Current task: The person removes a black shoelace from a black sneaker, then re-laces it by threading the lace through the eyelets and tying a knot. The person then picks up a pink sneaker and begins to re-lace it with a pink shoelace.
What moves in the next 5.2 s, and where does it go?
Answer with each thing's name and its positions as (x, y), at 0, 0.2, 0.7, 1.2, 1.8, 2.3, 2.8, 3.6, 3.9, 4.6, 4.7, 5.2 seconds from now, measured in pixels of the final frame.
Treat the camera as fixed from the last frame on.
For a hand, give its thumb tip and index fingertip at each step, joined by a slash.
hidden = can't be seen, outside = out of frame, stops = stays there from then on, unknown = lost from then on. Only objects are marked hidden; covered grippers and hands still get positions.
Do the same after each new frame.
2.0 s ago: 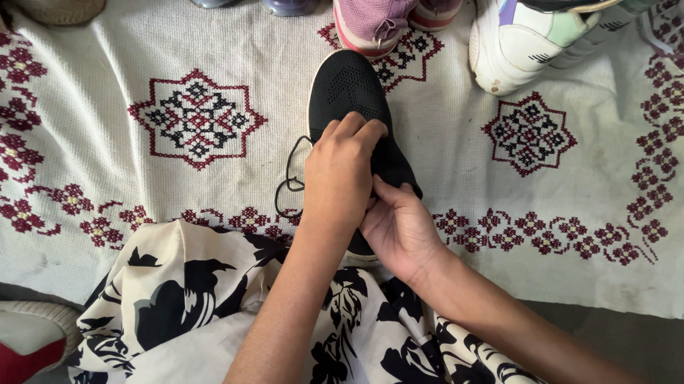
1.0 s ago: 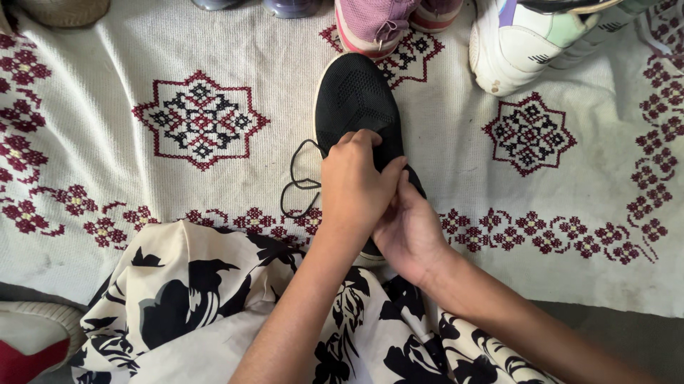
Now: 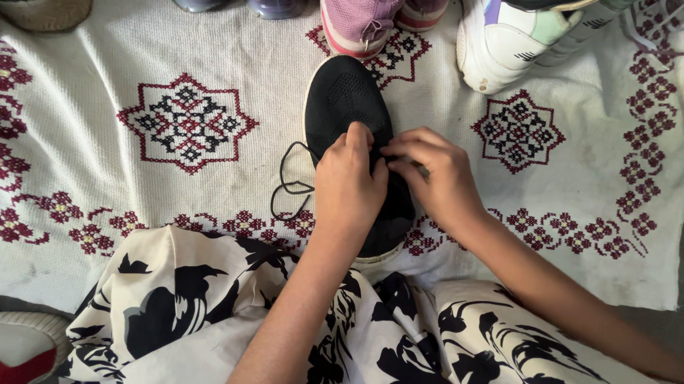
black shoelace: (297, 181) (296, 179) (386, 143) (393, 143) (388, 139) (346, 150) (339, 152) (333, 154) (334, 152) (346, 154) (344, 152) (350, 152)
left hand: (378, 161)/(366, 143) (379, 161)/(369, 140) (360, 192)/(308, 104) (307, 163)/(288, 186) (348, 209)/(322, 175) (341, 192)/(332, 171) (342, 191)/(334, 173) (342, 187)/(337, 171) (344, 190)/(344, 171) (347, 163)/(340, 172) (333, 160)/(330, 167) (345, 166)/(330, 176)
right hand: (397, 161)/(390, 147) (395, 153)/(390, 145) (435, 117)/(429, 115) outside/(682, 34) (484, 86)/(497, 75) (372, 155)/(366, 145) (363, 156)/(366, 150) (358, 155)/(355, 152) (360, 163)/(360, 159) (362, 162)/(358, 151) (367, 166)/(364, 136) (383, 170)/(399, 114)

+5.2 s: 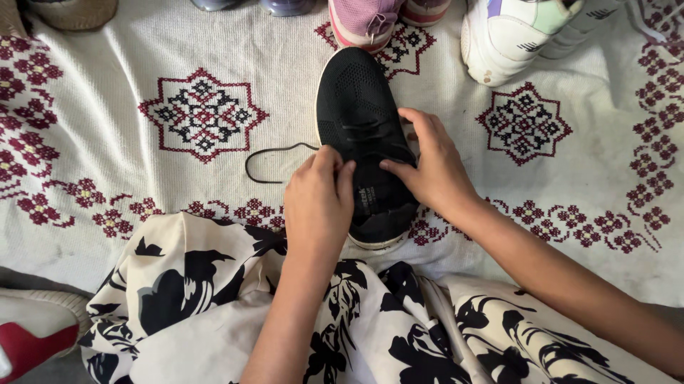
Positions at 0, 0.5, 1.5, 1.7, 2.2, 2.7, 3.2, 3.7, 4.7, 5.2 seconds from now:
black shoelace: (353, 144) (355, 145) (318, 155) (314, 158) (302, 174) (305, 177) (308, 177) (308, 171) (311, 168) (314, 168)
left hand: (347, 158)/(333, 167) (345, 167)/(329, 184) (162, 108)/(138, 88) (143, 114)/(133, 82) (378, 143)/(383, 137) (369, 167)/(377, 146) (373, 177)/(376, 162) (381, 177)/(382, 157) (381, 176)/(382, 158) (384, 178)/(382, 170)
right hand: (385, 164)/(400, 110) (384, 163)/(402, 109) (388, 167)/(374, 175) (398, 163)/(383, 167) (403, 162)/(383, 160) (402, 170)/(387, 170) (399, 171)/(387, 170) (397, 177)/(388, 169) (407, 173)/(387, 173) (411, 180)/(386, 175)

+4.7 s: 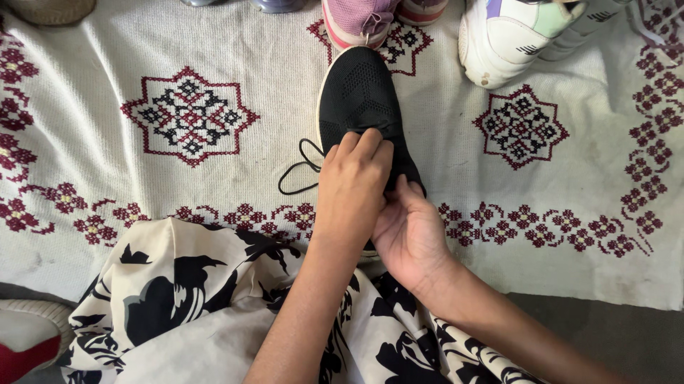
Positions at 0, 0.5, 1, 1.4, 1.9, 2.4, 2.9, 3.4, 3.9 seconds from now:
black knit sneaker: (366, 148) (367, 147) (369, 148) (372, 148) (379, 146) (381, 146) (385, 150) stops
black shoelace: (309, 167) (312, 167) (313, 168) (315, 170) (323, 169) (323, 169) (328, 172) (327, 170) (324, 168)
left hand: (381, 176)/(382, 159) (384, 178)/(382, 170) (382, 178)/(381, 159) (386, 159)/(385, 158) (408, 162)/(396, 146) (417, 176)/(395, 150) (417, 177)/(403, 156) (406, 178)/(402, 156) (399, 194)/(406, 151)
right hand: (408, 173)/(387, 172) (412, 180)/(386, 175) (398, 185)/(396, 180) (395, 192)/(401, 183) (408, 185)/(381, 178) (390, 211)/(392, 183) (405, 210)/(398, 181) (452, 192)/(428, 195) (429, 173)/(423, 158)

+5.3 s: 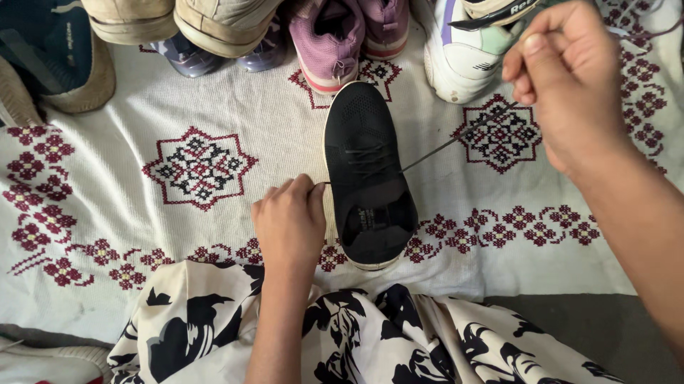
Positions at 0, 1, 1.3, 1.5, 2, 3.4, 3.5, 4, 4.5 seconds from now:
black shoelace: (379, 165) (380, 155) (373, 157) (366, 157) (372, 154) (372, 162) (374, 159) (374, 170) (379, 180)
left hand: (320, 182)/(309, 197) (368, 167)/(375, 160) (386, 177)/(389, 171) (385, 178)/(393, 174) (373, 173)/(377, 151) (361, 162)/(364, 145) (354, 165)/(354, 154) (341, 180)/(334, 145) (351, 185)/(356, 175)
right hand: (527, 37)/(527, 37) (395, 155)/(391, 152) (383, 153)/(370, 155) (375, 164)/(369, 155) (389, 138)/(389, 132) (394, 162)/(389, 163) (415, 141)/(411, 149) (450, 140)/(463, 144) (409, 184)/(415, 178)

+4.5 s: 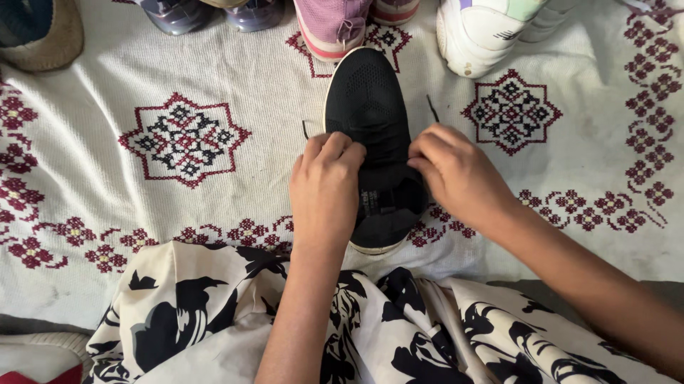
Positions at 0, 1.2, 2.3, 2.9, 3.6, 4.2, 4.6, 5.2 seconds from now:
left hand: (351, 163)/(356, 152) (389, 161)/(377, 157) (388, 163)/(375, 155) (380, 160)/(370, 159) (380, 164)/(373, 153) (383, 161)/(374, 156) (378, 156)/(378, 147) (333, 146)/(331, 153)
right hand: (414, 162)/(420, 155) (393, 145)/(386, 136) (395, 138)/(387, 134) (389, 164)/(382, 155) (392, 165)/(383, 157) (396, 162)/(392, 146) (399, 159)/(395, 156) (430, 160)/(433, 158)

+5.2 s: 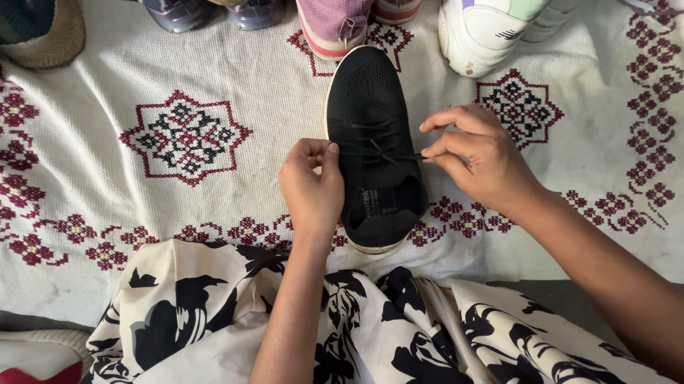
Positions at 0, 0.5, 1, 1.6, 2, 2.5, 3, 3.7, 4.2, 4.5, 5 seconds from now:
black knit sneaker: (375, 148) (375, 148) (377, 143) (394, 150) (415, 150) (509, 24) outside outside stops
black shoelace: (382, 154) (382, 154) outside stops
pink sneaker: (397, 9) (397, 9) (397, 9) (397, 9) (397, 9) (397, 9) (397, 9) (397, 9) outside outside (421, 74)
left hand: (332, 144)/(330, 151) (343, 152)/(327, 151) (346, 170)/(334, 156) (363, 189)/(339, 161) (360, 191)/(361, 167) (387, 103)/(388, 73) outside outside (384, 1)/outside outside (413, 208)/(421, 192)
right hand: (429, 158)/(432, 156) (425, 160)/(427, 149) (410, 189)/(416, 158) (410, 211)/(419, 145) (448, 173)/(473, 122) outside outside outside outside outside (416, 148)/(433, 84)

